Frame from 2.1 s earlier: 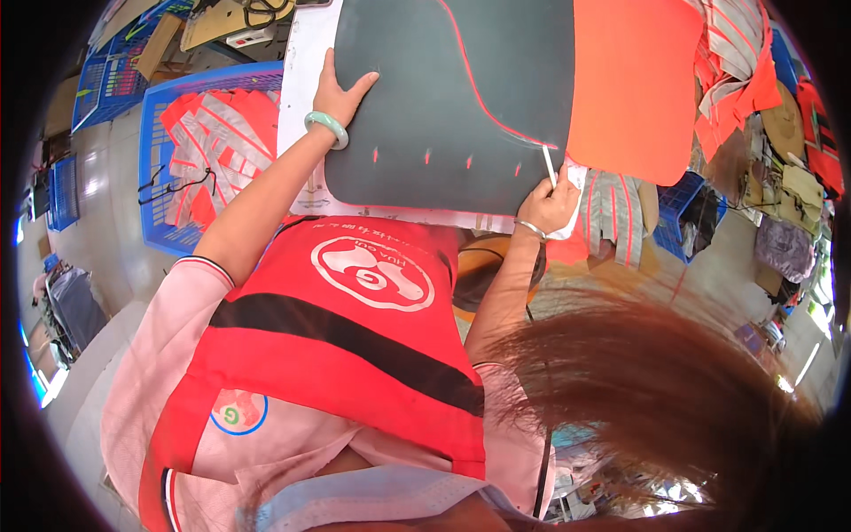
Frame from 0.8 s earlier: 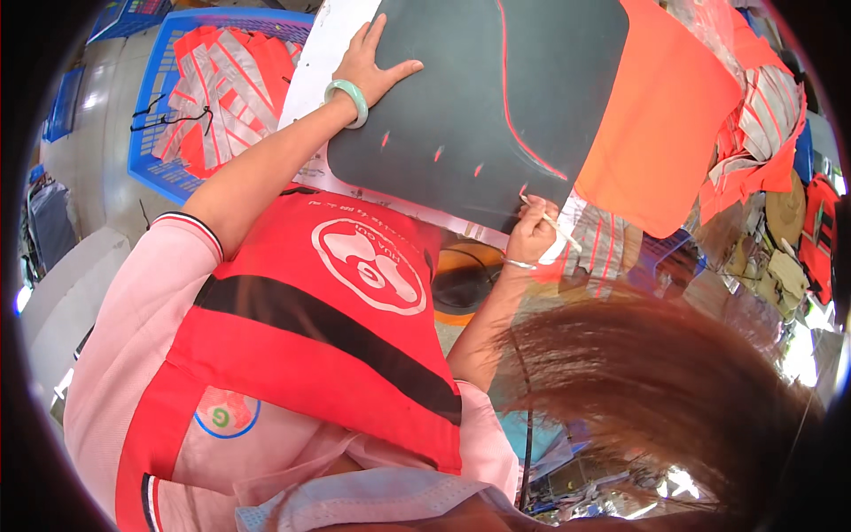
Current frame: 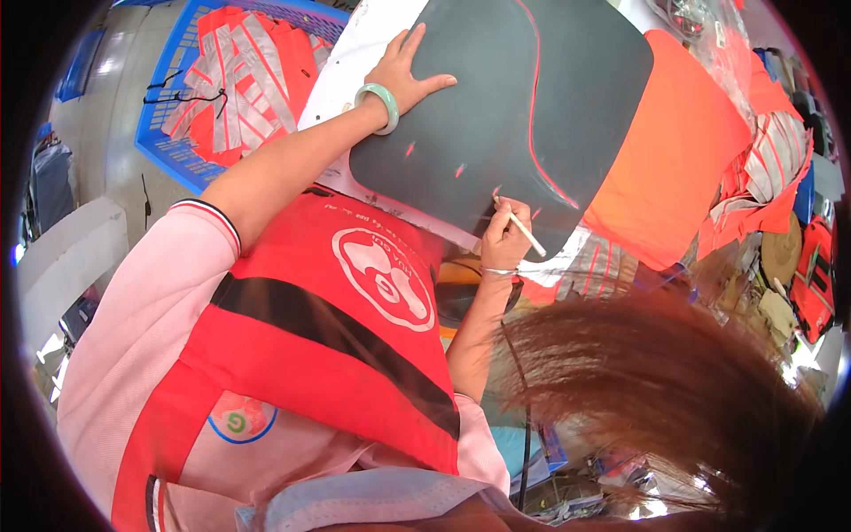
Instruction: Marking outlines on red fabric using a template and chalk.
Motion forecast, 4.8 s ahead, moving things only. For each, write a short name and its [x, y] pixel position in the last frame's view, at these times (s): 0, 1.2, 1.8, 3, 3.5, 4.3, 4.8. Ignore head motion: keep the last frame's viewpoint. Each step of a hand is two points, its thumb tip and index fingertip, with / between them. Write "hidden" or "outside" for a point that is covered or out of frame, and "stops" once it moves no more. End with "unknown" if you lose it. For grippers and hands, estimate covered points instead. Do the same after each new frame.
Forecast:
dark gray slotted template: hidden [507, 105] hidden [512, 91] [484, 82] [472, 74] [481, 79]
white chalk pencil: [520, 226] [482, 188] [443, 173] [598, 182] [595, 171] [589, 161] [594, 152]
red-orange fabric panel: hidden hidden hidden hidden [591, 150] [605, 143] [612, 136]
right hand: [504, 204]/[501, 202] [462, 167]/[454, 168] [423, 155]/[425, 161] [587, 192]/[601, 185] [586, 178]/[604, 181] [579, 172]/[597, 172] [595, 165]/[598, 169]

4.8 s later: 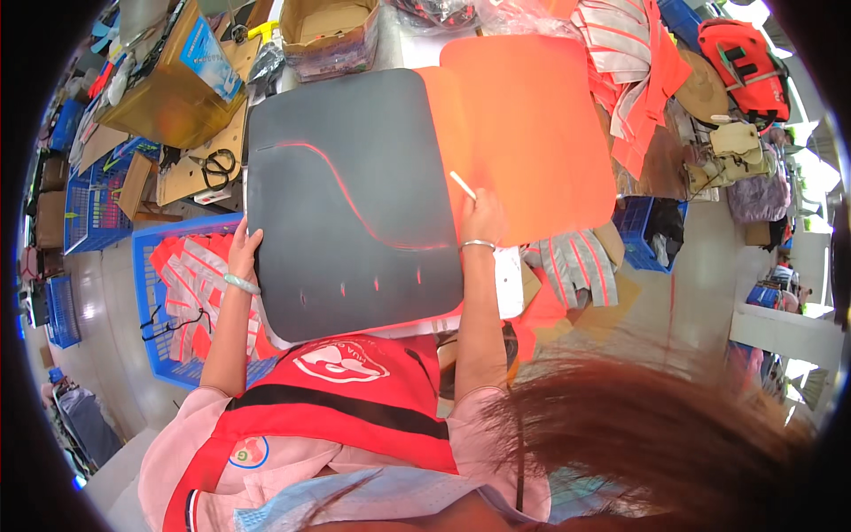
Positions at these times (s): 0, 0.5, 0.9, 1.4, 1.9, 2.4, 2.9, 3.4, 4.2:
dark gray slotted template: [354, 202] [364, 198] [359, 203] [360, 200] [378, 224] [379, 227] [380, 229] [376, 220] [367, 200]
white chalk pencil: [464, 186] [621, 139] [613, 142] [565, 162] [492, 266] [494, 269] [493, 272] [500, 268] hidden
red-orange fabric panel: [459, 166] [530, 150] [528, 149] [518, 134] stops
left hand: [260, 230]/[252, 212] [277, 237]/[264, 221] [272, 242]/[260, 227] [276, 237]/[256, 224] [291, 225]/[274, 205] [295, 223]/[281, 201] [297, 223]/[281, 201] [305, 221]/[286, 198] [316, 222]/[285, 206]
right hand: [473, 195]/[478, 195] [616, 138]/[616, 140] [609, 144]/[611, 146] [553, 160]/[549, 162] [489, 265]/[495, 252] [492, 269]/[498, 255] stops

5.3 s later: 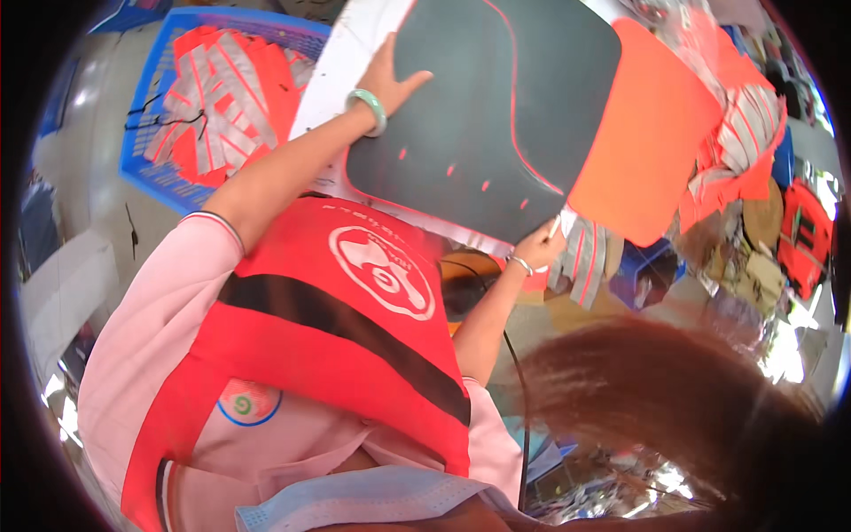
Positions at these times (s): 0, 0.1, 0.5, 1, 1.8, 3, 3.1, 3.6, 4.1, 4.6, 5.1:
dark gray slotted template: [487, 109] [495, 117] [492, 122] [493, 122] [495, 123] [498, 121] [499, 120] [497, 116] [494, 111] [492, 100] [489, 96]
white chalk pencil: [553, 227] [555, 237] [566, 238] [552, 248] [548, 237] [516, 216] [498, 209] [481, 209] [466, 189] [435, 182] [551, 154]
right hand: [553, 220]/[554, 220] [556, 228]/[557, 228] [563, 238]/[568, 232] [550, 229]/[545, 227] [535, 218]/[529, 217] [501, 194]/[495, 190] [478, 188]/[476, 185] [468, 181]/[468, 176] [444, 169]/[440, 169] [418, 162]/[419, 161] [536, 166]/[531, 150]

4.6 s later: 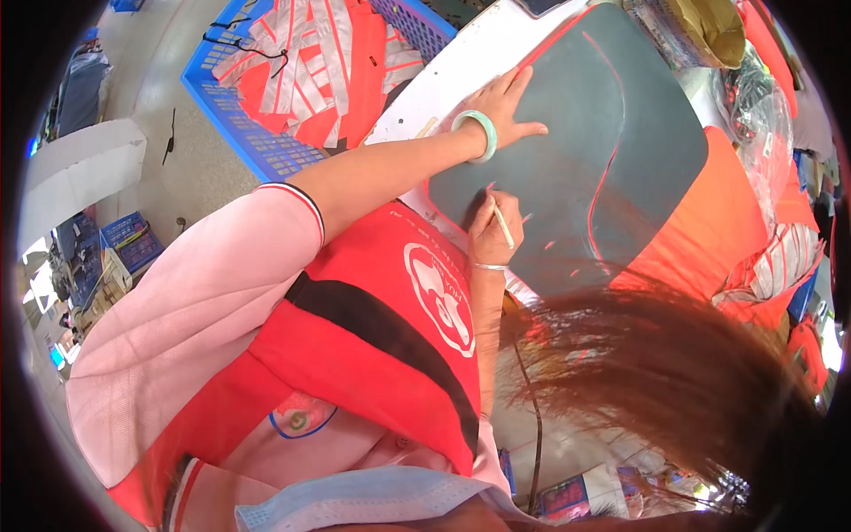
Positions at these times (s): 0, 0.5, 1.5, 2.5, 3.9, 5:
dark gray slotted template: [577, 160] [576, 156] [570, 170] [543, 126] [573, 145] [574, 142]
white chalk pencil: [501, 221] [610, 228] [642, 249] [633, 234] [570, 297] [604, 279]
red-orange fabric panel: hidden hidden hidden [643, 223] [630, 262] [635, 259]
left hand: [542, 130]/[526, 68] [538, 132]/[521, 68] [530, 104]/[535, 63] [459, 56]/[465, 26] [531, 283]/[544, 274] [567, 277]/[562, 273]
right hand: [493, 196]/[493, 195] [593, 234]/[594, 218] [620, 262]/[632, 257] [621, 246]/[632, 245] [561, 309]/[578, 303] [599, 280]/[593, 280]

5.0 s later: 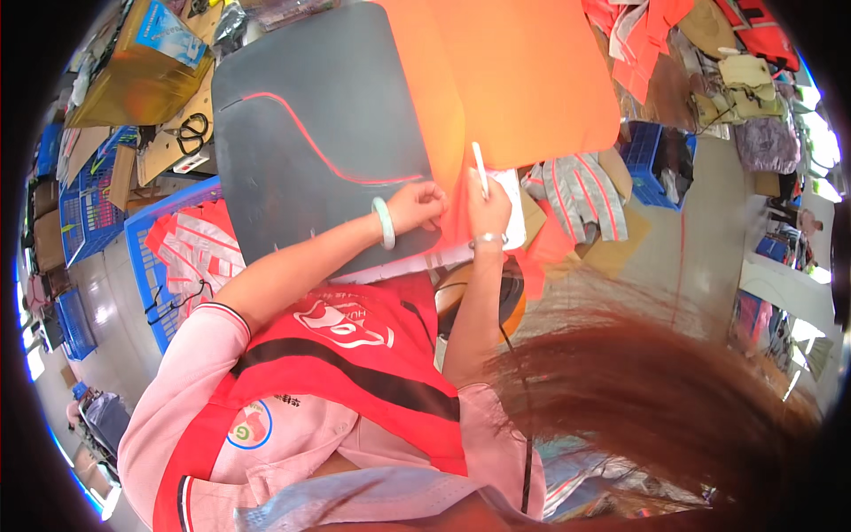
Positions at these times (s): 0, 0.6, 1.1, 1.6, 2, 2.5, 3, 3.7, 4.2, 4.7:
dark gray slotted template: [324, 140] [326, 140] [338, 138] [346, 147] [350, 152] [345, 152] [352, 149] [367, 168] stops
white chalk pencil: [480, 169] [427, 87] [607, 30] [595, 41] [595, 48] [603, 49] [611, 58] [488, 168] stops
red-orange fabric panel: [441, 133] [436, 111] [505, 78] [517, 83] [520, 70] [524, 82] [522, 73] [520, 50] stops
left hand: [448, 205]/[445, 207] [233, 182]/[234, 174] [251, 189]/[242, 176] [255, 190]/[240, 182] [255, 193]/[239, 179] [250, 187]/[236, 176] [252, 191]/[242, 179] [270, 160]/[256, 139] stops
right hand: [472, 175]/[477, 180] [442, 95]/[444, 95] [605, 36]/[606, 42] [591, 48]/[596, 43] [594, 57]/[604, 44] [599, 54]/[602, 55] [601, 61]/[608, 60] [483, 172]/[488, 156] stops

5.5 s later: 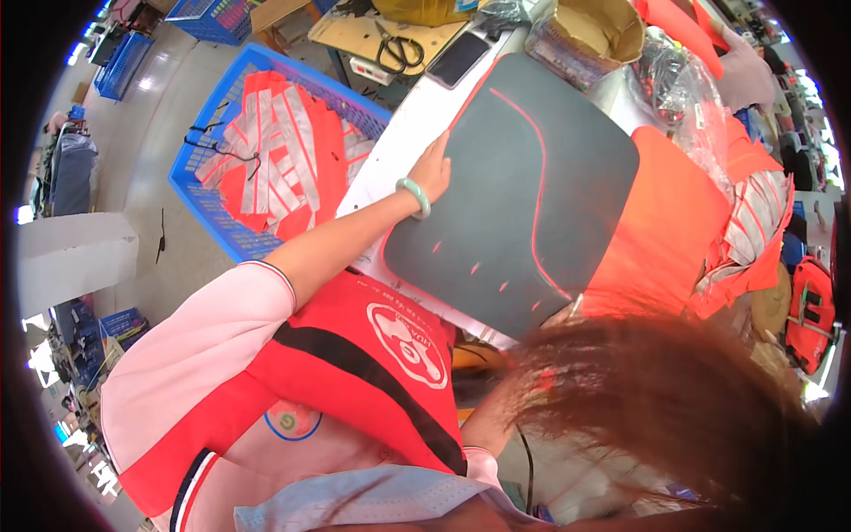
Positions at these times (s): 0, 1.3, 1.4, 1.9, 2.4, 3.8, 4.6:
white chalk pencil: [574, 309] [557, 287] [560, 286] [573, 332] [551, 329] [535, 302] [504, 296]
left hand: [450, 162]/[446, 131] [461, 178]/[449, 131] [464, 178]/[453, 131] [466, 185]/[455, 138] [472, 184]/[457, 137] [476, 185]/[461, 140] [480, 187]/[465, 141]
right hand: [573, 306]/[581, 299] [558, 298]/[573, 292] [560, 297]/[575, 290] [577, 317]/[565, 302] [547, 314]/[542, 310] [524, 290]/[517, 293] [488, 278]/[486, 279]

